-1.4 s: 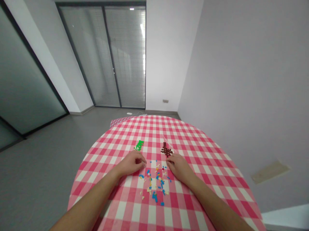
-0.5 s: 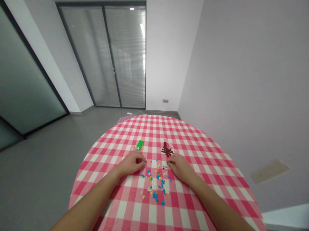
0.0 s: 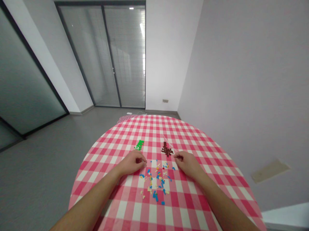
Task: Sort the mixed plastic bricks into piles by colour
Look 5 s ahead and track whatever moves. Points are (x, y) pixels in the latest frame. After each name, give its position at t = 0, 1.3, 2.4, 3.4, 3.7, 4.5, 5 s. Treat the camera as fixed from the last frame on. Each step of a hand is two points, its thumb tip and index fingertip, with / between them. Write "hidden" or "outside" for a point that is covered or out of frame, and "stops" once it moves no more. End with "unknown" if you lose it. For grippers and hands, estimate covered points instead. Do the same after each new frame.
small blue brick: (164, 166) (164, 166) (164, 166) (164, 166) (166, 160) (172, 163) hidden
right hand: (177, 158)/(173, 158) (181, 165)/(173, 161) (178, 166)/(172, 162) (167, 162)/(168, 167) (168, 159)/(169, 164) (174, 162)/(178, 170) (170, 165)/(168, 164)

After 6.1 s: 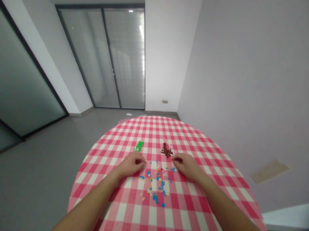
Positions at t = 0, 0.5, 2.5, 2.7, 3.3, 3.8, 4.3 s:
small blue brick: (167, 169) (167, 169) (165, 168) (164, 168) (175, 153) (173, 161) (173, 162)
right hand: (176, 161)/(171, 161) (176, 162)/(174, 165) (167, 167)/(166, 173) (166, 167)/(165, 173) (175, 152)/(178, 152) (175, 162)/(174, 160) (176, 163)/(172, 162)

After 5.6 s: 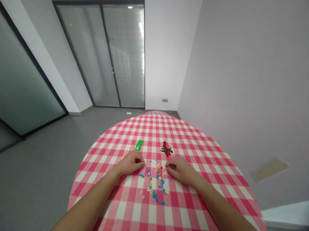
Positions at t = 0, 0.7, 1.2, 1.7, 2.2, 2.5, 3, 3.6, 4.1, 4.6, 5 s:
tiny blue brick: (170, 180) (170, 180) (170, 180) (170, 180) (170, 180) (170, 180) (169, 180) (175, 161) (174, 160) (175, 162) (175, 162)
right hand: (169, 168)/(167, 170) (171, 172)/(169, 174) (175, 159)/(171, 160) (175, 162)/(173, 167) (174, 165)/(169, 167) (174, 179)/(170, 181) (175, 179)/(170, 183) (176, 162)/(179, 161) (177, 162)/(172, 159) (178, 165)/(175, 164) (179, 165)/(175, 165)

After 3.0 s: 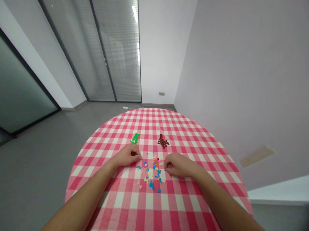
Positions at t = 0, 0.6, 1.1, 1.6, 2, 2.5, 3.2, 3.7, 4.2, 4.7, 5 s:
tiny blue brick: (166, 169) (171, 151) (170, 151) (171, 153) (171, 153) (169, 156) hidden hidden hidden hidden hidden
tiny blue brick: (147, 153) (147, 153) (147, 153) (147, 153) (147, 153) (147, 153) (148, 153) (147, 153) (153, 157) (168, 150) (169, 153)
left hand: (140, 156)/(139, 160) (141, 156)/(139, 160) (141, 156)/(139, 160) (140, 156)/(138, 160) (140, 155)/(138, 160) (141, 154)/(141, 158) (147, 153)/(149, 155) (147, 152)/(146, 156) (152, 157)/(152, 163) (149, 155)/(149, 158) (145, 156)/(146, 158)
right hand: (171, 168)/(166, 172) (172, 152)/(175, 152) (173, 153)/(168, 151) (174, 155)/(171, 155) (175, 155)/(171, 156) (172, 158)/(171, 159) (171, 156)/(169, 158) (167, 150)/(165, 150) (155, 159)/(153, 160) (170, 150)/(168, 152) (173, 154)/(174, 158)

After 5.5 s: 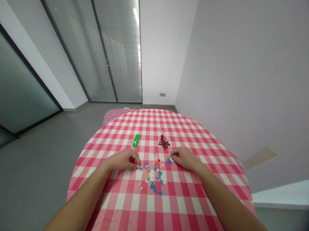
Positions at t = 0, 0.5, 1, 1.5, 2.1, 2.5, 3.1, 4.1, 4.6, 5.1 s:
small blue brick: (139, 168) (140, 167) (142, 162) (149, 161) (154, 162) (171, 156) hidden hidden hidden hidden
left hand: (136, 167)/(140, 166) (138, 169)/(141, 169) (140, 164)/(142, 165) (148, 163)/(148, 159) (152, 164)/(149, 162) (146, 159)/(149, 160) stops
right hand: (174, 156)/(175, 161) (172, 157)/(168, 160) (171, 150)/(167, 151) (156, 163)/(154, 162) (158, 161)/(156, 162) (175, 155)/(175, 159) (166, 158)/(165, 162) (167, 158)/(166, 162) (162, 157)/(160, 159) (157, 164)/(150, 160)

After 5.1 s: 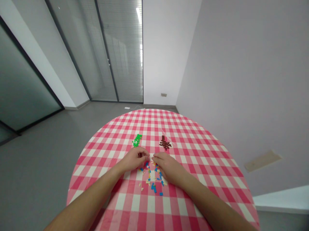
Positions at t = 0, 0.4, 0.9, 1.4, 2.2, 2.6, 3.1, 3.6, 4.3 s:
blue brick: (142, 169) (142, 169) (142, 169) (142, 169) (142, 169) (142, 169) (142, 170) (143, 169) (152, 162)
left hand: (147, 158)/(149, 160) (147, 158)/(150, 160) (147, 158)/(150, 160) (146, 159)/(149, 161) (146, 159)/(149, 160) (147, 157)/(149, 159) (142, 176)/(145, 172) (140, 170)/(141, 172) (152, 163)/(145, 161)
right hand: (158, 165)/(151, 161) (157, 158)/(154, 158) (159, 157)/(157, 157) (163, 153)/(163, 156) (169, 152)/(169, 156) (168, 153)/(167, 158) (167, 155)/(166, 159) (164, 156)/(163, 161) (155, 165)/(154, 164)

